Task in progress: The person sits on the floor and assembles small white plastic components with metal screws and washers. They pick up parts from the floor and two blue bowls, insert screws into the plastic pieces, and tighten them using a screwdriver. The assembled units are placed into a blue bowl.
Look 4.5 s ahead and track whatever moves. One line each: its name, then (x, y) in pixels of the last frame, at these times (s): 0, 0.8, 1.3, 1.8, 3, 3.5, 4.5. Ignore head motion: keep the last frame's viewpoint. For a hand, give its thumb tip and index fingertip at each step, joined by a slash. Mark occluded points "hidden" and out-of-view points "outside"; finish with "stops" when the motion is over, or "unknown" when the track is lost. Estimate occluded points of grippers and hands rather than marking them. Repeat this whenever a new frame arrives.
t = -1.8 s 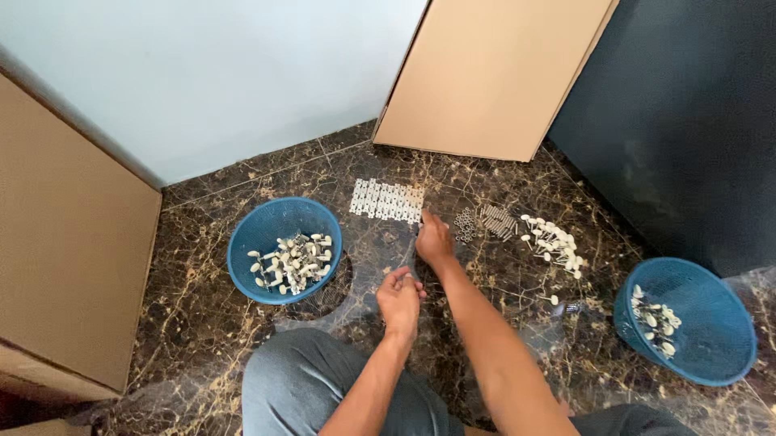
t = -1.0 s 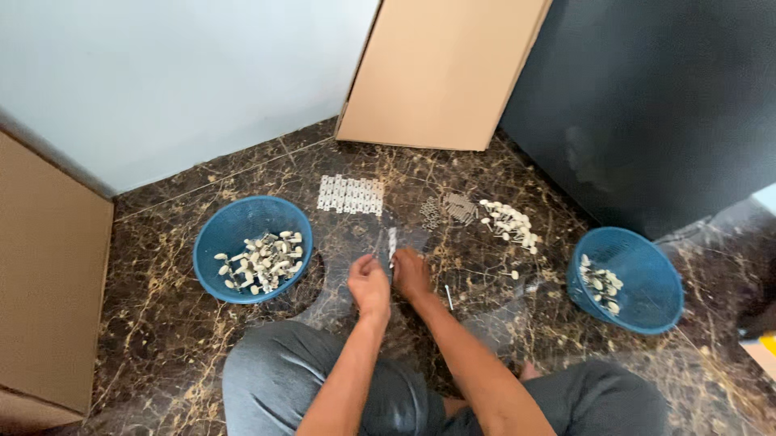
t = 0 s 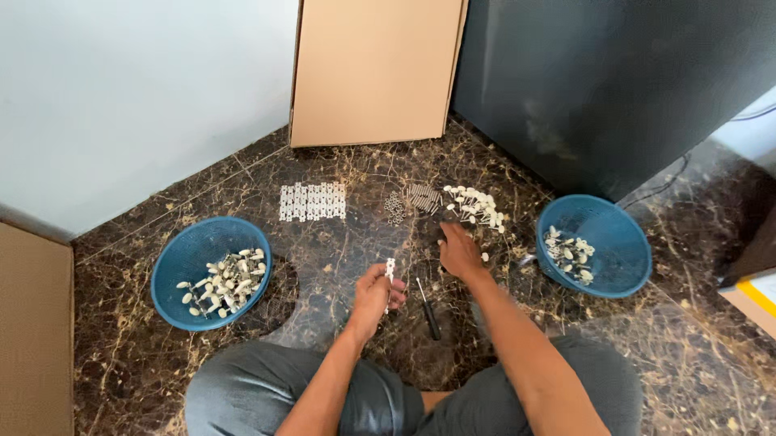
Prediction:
metal peg with white knob: hidden hidden hidden hidden (504, 227) (500, 236) (436, 219)
left hand: (387, 279)/(397, 271) (386, 275)/(394, 268) (385, 268)/(390, 258) (391, 270)/(396, 261) (392, 272)/(397, 264) (394, 272)/(399, 264) (393, 264)/(392, 257)
right hand: (444, 243)/(442, 225) (468, 221)/(468, 213) (503, 222)/(503, 214) (500, 227)/(500, 218) (503, 229)/(506, 226) (498, 236)/(506, 234) (436, 224)/(441, 216)

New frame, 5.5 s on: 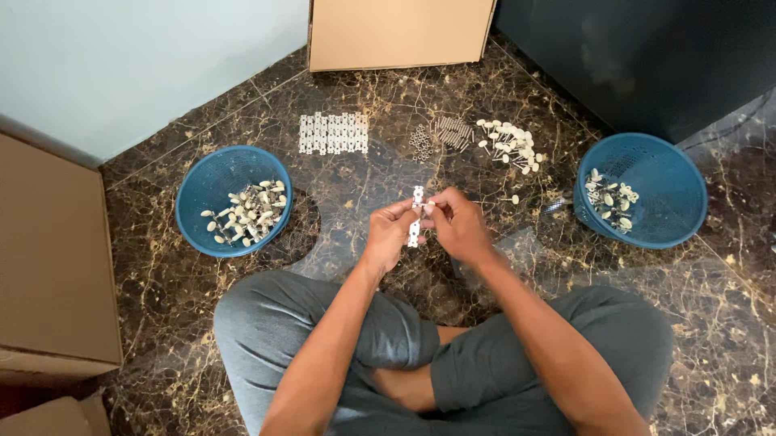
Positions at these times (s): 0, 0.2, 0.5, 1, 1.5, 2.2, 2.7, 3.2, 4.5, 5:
left hand: (421, 208)/(423, 198) (420, 210)/(423, 202) (421, 210)/(427, 206) (415, 206)/(423, 205) (416, 207)/(423, 213) (412, 210)/(421, 214) (411, 209)/(421, 219) (411, 216)/(420, 216) (400, 213)/(408, 219) (401, 210)/(409, 217)
right hand: (425, 210)/(426, 207) (428, 208)/(428, 204) (433, 204)/(428, 202) (432, 207)/(429, 204) (431, 205)/(427, 203) (428, 210)/(420, 210) (434, 215)/(419, 208) (426, 210)/(420, 209) (418, 217)/(416, 215) (428, 200)/(417, 225)

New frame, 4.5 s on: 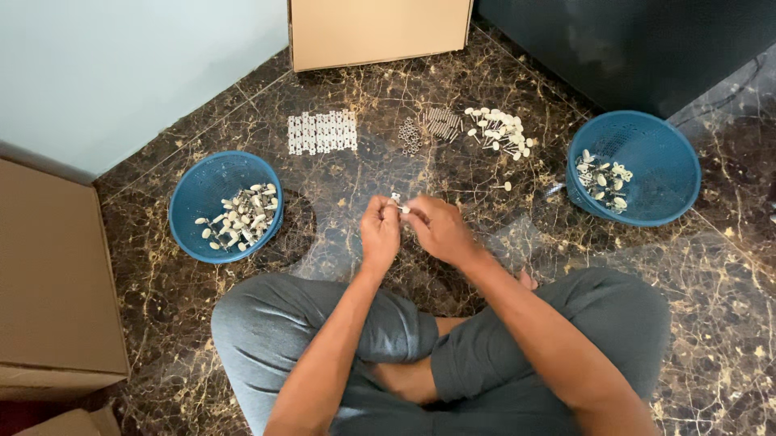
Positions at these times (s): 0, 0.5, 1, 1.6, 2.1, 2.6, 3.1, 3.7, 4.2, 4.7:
white perforated strip: (394, 203) (397, 203) (391, 198) (396, 194) (398, 195) (411, 209) (412, 211) (409, 209) (404, 200) (401, 203)
metal peg with white knob: (403, 208) (406, 210) (401, 201) (407, 194) (408, 189) (422, 204) (424, 204) (419, 204) (414, 194) (412, 194)
small metal post: hidden hidden hidden (457, 139) (448, 160) (415, 200) (414, 202) (411, 204) hidden hidden
left hand: (391, 208)/(399, 214) (391, 205)/(400, 211) (389, 196)/(397, 202) (393, 192)/(401, 194) (401, 195)/(404, 188) (415, 206)/(413, 187) (415, 207)/(416, 189) (411, 210)/(416, 193) (405, 204)/(408, 186) (403, 204)/(406, 187)
right hand: (408, 211)/(406, 209) (417, 192)/(409, 219) (472, 163)/(471, 155) (450, 139)/(462, 134) (448, 160)/(452, 155) (420, 194)/(416, 185) (414, 199)/(407, 191) (416, 192)/(411, 187) (424, 148)/(417, 137) (431, 150)/(425, 145)

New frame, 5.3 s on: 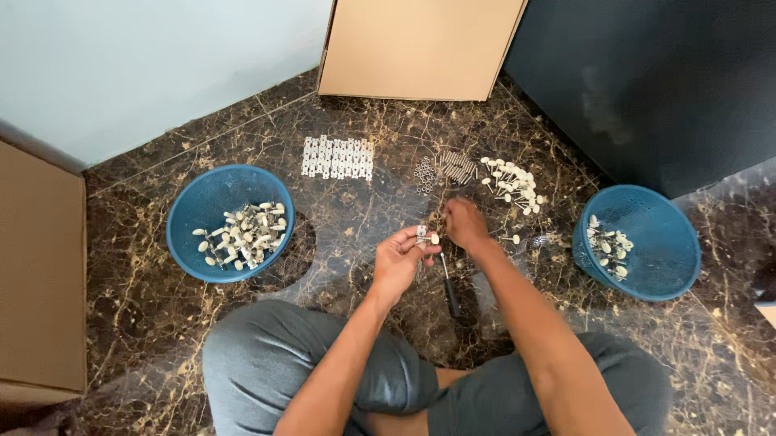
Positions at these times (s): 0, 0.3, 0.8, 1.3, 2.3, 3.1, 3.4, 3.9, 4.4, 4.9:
white perforated strip: (421, 245) (424, 248) (426, 255) (425, 254) (423, 254) (423, 257) (420, 257) (417, 261) stops
black-handled screwdriver: (449, 287) (449, 287) (449, 287) (449, 287) (449, 287) (449, 287) (449, 287) (449, 283) (474, 225) (456, 246)
small metal screw: (445, 210) (445, 219) (429, 244) (426, 242) (425, 241) (427, 241) (422, 242) stops
right hand: (448, 214)/(447, 215) (446, 222)/(445, 217) (432, 245)/(434, 239) (430, 243)/(433, 238) (428, 243)/(432, 236) (430, 242)/(432, 233) (459, 226)/(458, 225) (442, 300)/(453, 285) (481, 236)/(481, 219) (461, 251)/(457, 242)

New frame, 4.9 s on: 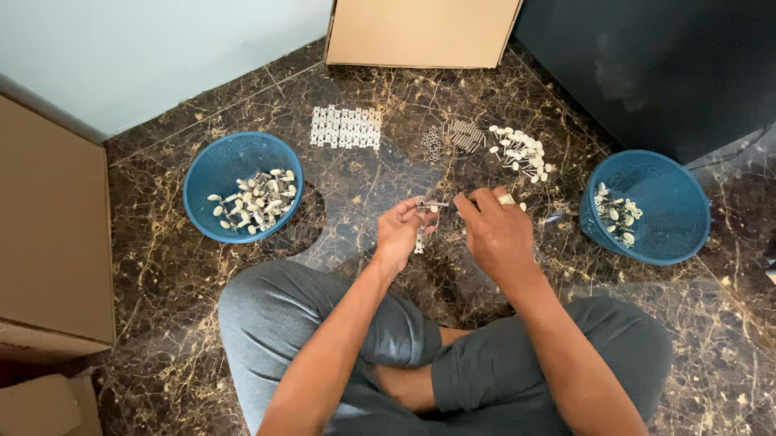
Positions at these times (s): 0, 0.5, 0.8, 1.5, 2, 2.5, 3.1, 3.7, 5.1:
right hand: (464, 211)/(459, 202) (458, 212)/(457, 206) (457, 211)/(457, 204) (459, 214)/(457, 208) (462, 217)/(466, 215) (458, 214)/(467, 225) (458, 218)/(465, 214) (455, 228)/(462, 213) (449, 228)/(461, 215)

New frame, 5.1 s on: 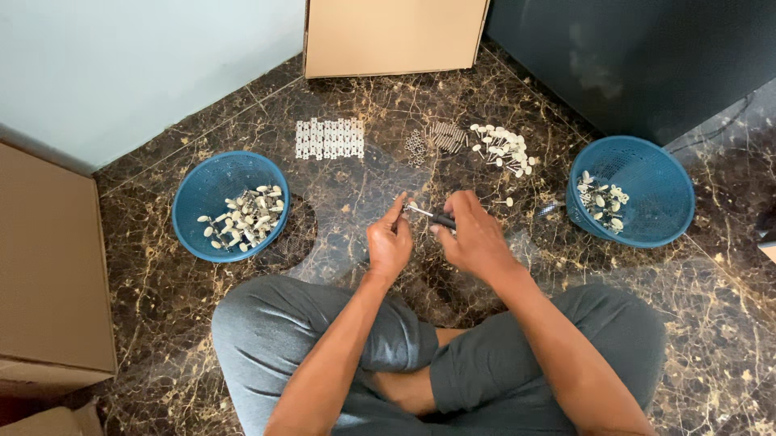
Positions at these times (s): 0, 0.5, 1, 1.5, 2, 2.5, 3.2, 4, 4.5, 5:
black-handled screwdriver: (439, 219) (439, 216) (440, 219) (436, 222) (431, 221) (434, 229) (437, 234) (446, 227) stops
right hand: (435, 228)/(446, 214) (437, 221)/(448, 223) (437, 218)/(451, 231) (427, 230)/(441, 215) (424, 229)/(431, 220) (427, 226)/(417, 240) (423, 224)/(423, 241) (448, 238)/(448, 213) (440, 226)/(450, 210) (484, 209)/(500, 193)

